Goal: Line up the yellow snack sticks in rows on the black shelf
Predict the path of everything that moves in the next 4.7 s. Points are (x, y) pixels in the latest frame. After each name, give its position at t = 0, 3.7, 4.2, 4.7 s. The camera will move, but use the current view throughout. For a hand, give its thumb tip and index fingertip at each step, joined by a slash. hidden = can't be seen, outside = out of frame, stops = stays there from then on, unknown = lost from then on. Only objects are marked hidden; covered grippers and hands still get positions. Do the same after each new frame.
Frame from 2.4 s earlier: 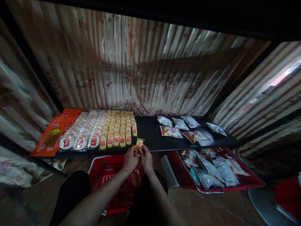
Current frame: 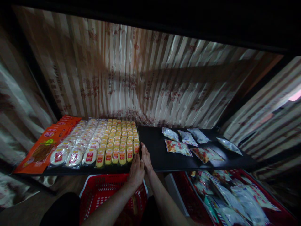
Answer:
left hand: (142, 160)/(139, 154) (116, 217)/(117, 216) (106, 212)/(107, 207) (102, 207)/(103, 204)

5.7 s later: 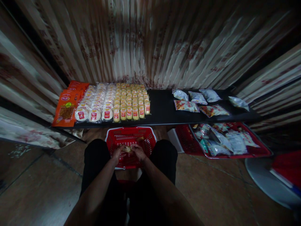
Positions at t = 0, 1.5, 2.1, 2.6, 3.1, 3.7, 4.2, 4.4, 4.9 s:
yellow wrapped snack stick: (127, 149) (124, 146) (124, 146) (123, 148) (123, 148) (127, 148) (131, 144) (134, 142) (145, 135)
left hand: (124, 146)/(124, 146) (123, 147)/(120, 141) (124, 148)/(125, 146) (124, 147)/(125, 146) (123, 146)/(125, 146) (126, 149)/(127, 146) (129, 147)/(129, 144) (132, 145)/(132, 142) (142, 142)/(142, 136)

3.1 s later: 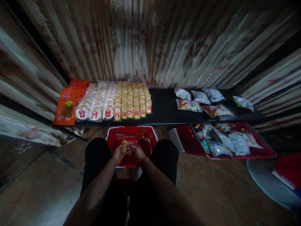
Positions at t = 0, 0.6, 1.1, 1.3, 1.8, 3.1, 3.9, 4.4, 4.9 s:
yellow wrapped snack stick: (124, 147) (128, 147) (132, 143) (135, 141) (146, 135) (154, 114) (152, 111) stops
left hand: (124, 145)/(125, 145) (127, 148)/(127, 145) (129, 147)/(130, 143) (133, 144)/(133, 141) (143, 141)/(143, 135) (153, 125)/(155, 115) (153, 121)/(153, 113) (149, 121)/(152, 115) (147, 121)/(153, 114)

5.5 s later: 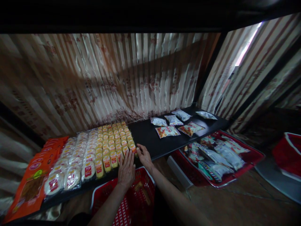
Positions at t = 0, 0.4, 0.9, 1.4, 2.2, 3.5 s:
right hand: (137, 149)/(136, 145) (134, 146)/(134, 141) (133, 146)/(134, 142) (132, 145)/(133, 141) (137, 137)/(136, 136) (134, 133)/(131, 132)

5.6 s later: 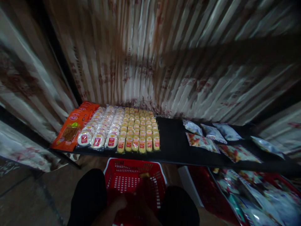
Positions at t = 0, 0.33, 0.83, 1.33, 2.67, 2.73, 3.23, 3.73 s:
yellow wrapped snack stick: hidden hidden (128, 194) (131, 186) (129, 191) (129, 191) (131, 192) (128, 192)

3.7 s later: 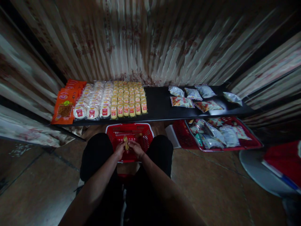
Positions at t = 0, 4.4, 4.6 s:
yellow wrapped snack stick: (126, 144) (131, 141) (133, 138)
right hand: (128, 143)/(128, 142) (131, 142)/(130, 140) (132, 140)/(132, 137)

